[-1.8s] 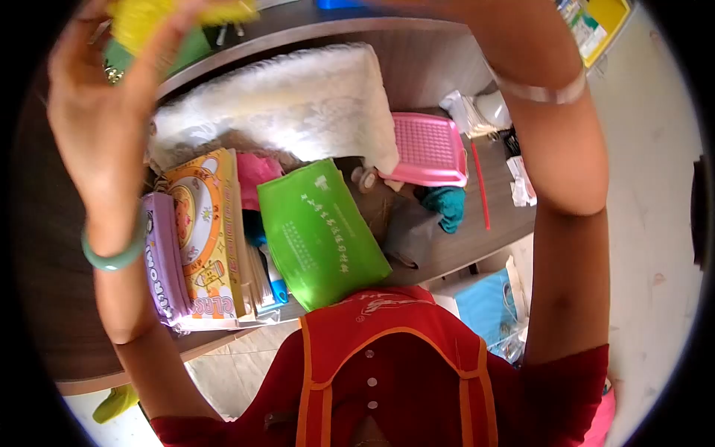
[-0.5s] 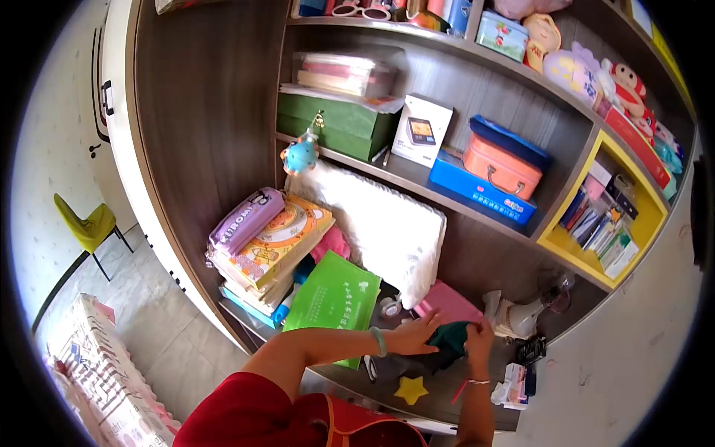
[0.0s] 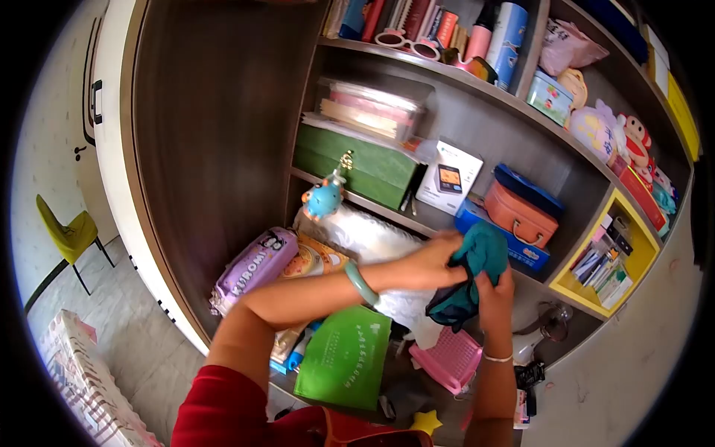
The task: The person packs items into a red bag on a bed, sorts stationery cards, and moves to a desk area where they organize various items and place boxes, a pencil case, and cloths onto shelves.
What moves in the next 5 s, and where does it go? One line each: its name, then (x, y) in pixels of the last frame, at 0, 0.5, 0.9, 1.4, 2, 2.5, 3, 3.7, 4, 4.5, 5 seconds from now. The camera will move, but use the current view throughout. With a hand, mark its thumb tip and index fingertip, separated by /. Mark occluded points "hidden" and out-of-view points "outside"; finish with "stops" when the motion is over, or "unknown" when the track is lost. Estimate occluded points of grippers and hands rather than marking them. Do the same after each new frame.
teal cleaning cloth: (474, 268) (361, 78) (378, 98) (350, 75) (417, 95) (393, 94) (378, 89) (417, 92) (386, 85) (366, 78) (461, 129)
left hand: (465, 269)/(477, 236) (355, 99)/(357, 83) (353, 99)/(352, 85) (359, 95)/(354, 84) (360, 97)/(355, 84) (361, 96)/(342, 65) (361, 102)/(341, 64) (362, 98)/(349, 74) (362, 98)/(348, 75) (361, 97)/(341, 69) (362, 98)/(343, 69)
right hand: (479, 271)/(487, 250) (376, 82)/(369, 59) (367, 73)/(377, 67) (351, 76)/(352, 71) (414, 96)/(419, 100) (343, 83)/(349, 86) (355, 77)/(345, 68) (423, 97)/(415, 94) (387, 88)/(381, 86) (361, 83)/(354, 78) (468, 120)/(458, 109)

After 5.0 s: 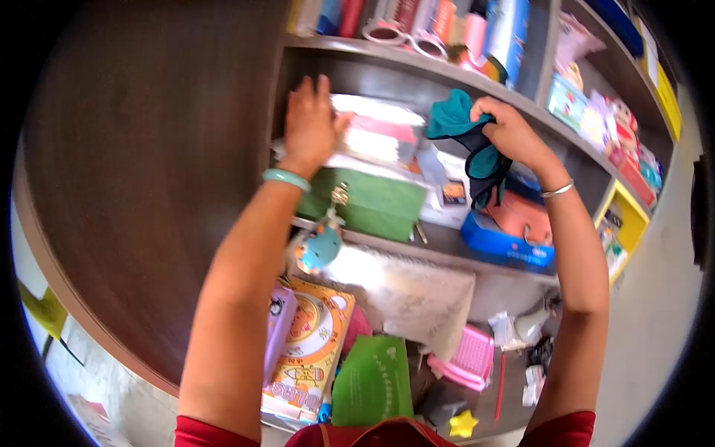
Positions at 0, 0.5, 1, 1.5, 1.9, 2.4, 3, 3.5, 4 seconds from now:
teal cleaning cloth: (471, 140) (550, 328) (497, 387) (489, 394) stops
purple Kuromi pencil case: (279, 330) (279, 330) (279, 330) (279, 330) (279, 330) (279, 330) (264, 344) (315, 371) (367, 402)
left hand: (349, 112)/(320, 76) (342, 110)/(328, 71) (475, 245)/(484, 196) (509, 348)/(512, 310) (464, 418)/(459, 389) (317, 399)/(278, 383) (268, 396)/(227, 372) (324, 420)/(304, 399) (375, 419)/(370, 393)
right hand: (488, 133)/(477, 122) (582, 323)/(578, 315) (512, 380)/(508, 375) (494, 389)/(490, 385) (465, 413)/(461, 408) (369, 378)/(362, 364) (287, 308)/(295, 292) (348, 340)/(347, 318) (371, 375)/(357, 339)

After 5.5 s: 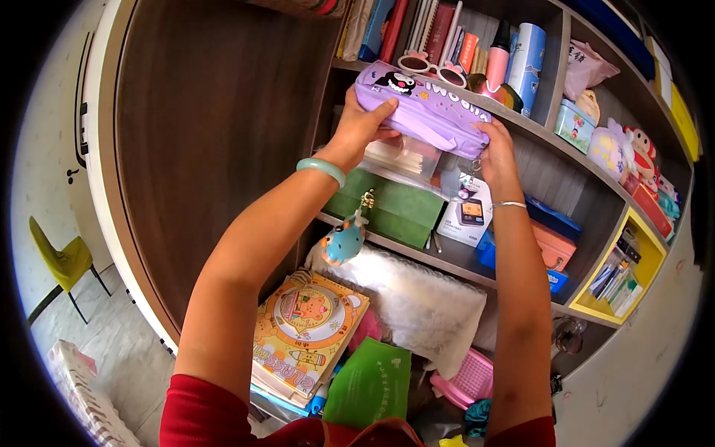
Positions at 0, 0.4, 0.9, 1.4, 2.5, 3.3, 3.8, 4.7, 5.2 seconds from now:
yellow star-shaped box: (452, 441) (452, 441) (452, 441) (452, 441) (452, 441) (452, 441) (452, 445) (495, 266) (490, 235)
purple Kuromi pencil case: (423, 108) (415, 112) (410, 102) (390, 107) hidden (403, 110) stops
left hand: (395, 100)/(370, 86) (385, 99)/(383, 106) (373, 82)/(371, 91) (391, 123)/(377, 97) (436, 430)/(464, 407) (412, 435)/(429, 414) outside/(456, 432) (486, 286)/(467, 248) (480, 262)/(480, 216)
right hand: (479, 122)/(476, 111) (466, 116)/(462, 120) (450, 121)/(451, 109) (423, 109)/(436, 122) (443, 424)/(455, 407) (430, 444)/(440, 431) outside/(460, 433) (496, 288)/(508, 259) (489, 250)/(502, 228)

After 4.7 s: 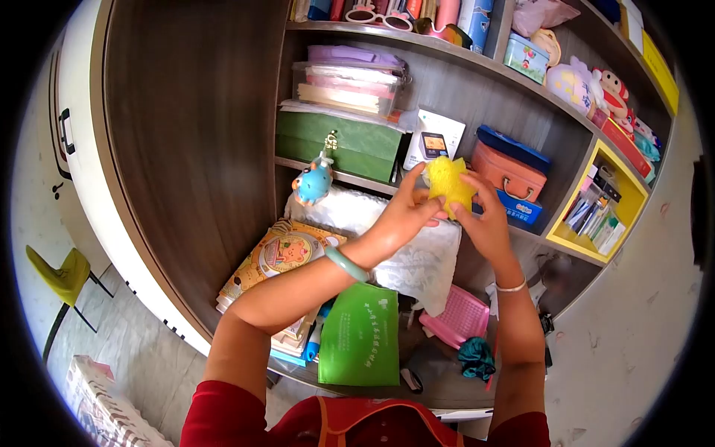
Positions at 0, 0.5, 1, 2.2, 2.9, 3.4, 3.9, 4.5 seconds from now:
yellow star-shaped box: (449, 184) (443, 158) (536, 129) (542, 146) stops
white product box: (436, 141) (436, 141) (436, 141) (442, 132) (443, 155) (483, 289) (480, 380) (474, 379)
left hand: (441, 202)/(422, 171) (438, 185)/(432, 142) (507, 161)/(508, 129) (439, 155)/(444, 125) (442, 144)/(453, 111) (466, 306)/(489, 263) (471, 393)/(481, 363) (472, 393)/(471, 355)
right hand: (455, 208)/(463, 178) (447, 174)/(458, 153) (537, 135)/(547, 130) (461, 151)/(464, 135) (477, 162)/(481, 148) (494, 316)/(499, 304) (491, 392)/(494, 385) (476, 361)/(481, 350)

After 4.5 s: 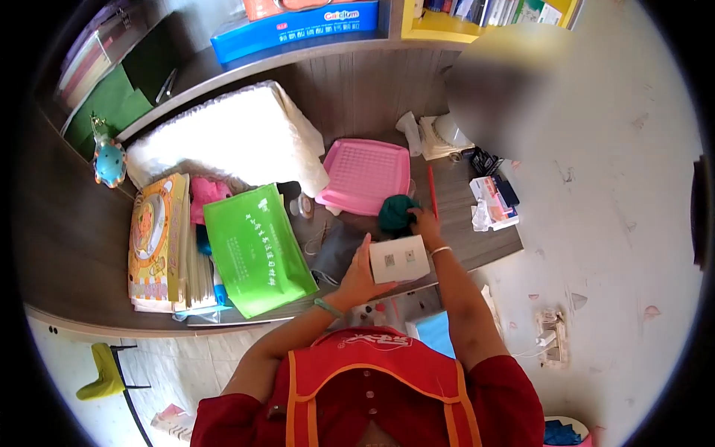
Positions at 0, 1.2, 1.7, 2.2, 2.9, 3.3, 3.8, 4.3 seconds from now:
teal cleaning cloth: (397, 215) (409, 242) (409, 245) (460, 227) (460, 234) stops
white product box: (399, 259) (383, 248) (387, 245) (405, 250) (216, 28) outside outside (188, 26)
left hand: (395, 284)/(370, 235) (400, 271)/(382, 233) (402, 272)/(385, 233) (406, 277)/(387, 238) (168, 81)/(120, 30) unknown
right hand: (410, 224)/(410, 208) (404, 238)/(405, 226) (408, 227)/(407, 216) (448, 243)/(443, 235) (248, 85)/(257, 53) (184, 21)/(194, 7) (214, 9)/(226, 0) (203, 25)/(205, 10)

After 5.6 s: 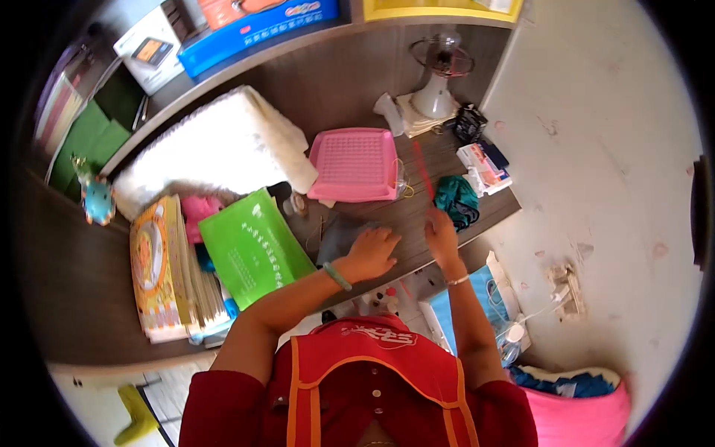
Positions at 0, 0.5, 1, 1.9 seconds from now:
left hand: (389, 261)/(396, 236) (342, 281)/(334, 253) (328, 265)/(320, 246) (341, 266)/(332, 246)
right hand: (427, 223)/(425, 212) (356, 266)/(363, 247) (350, 264)/(369, 237) (360, 263)/(373, 238)

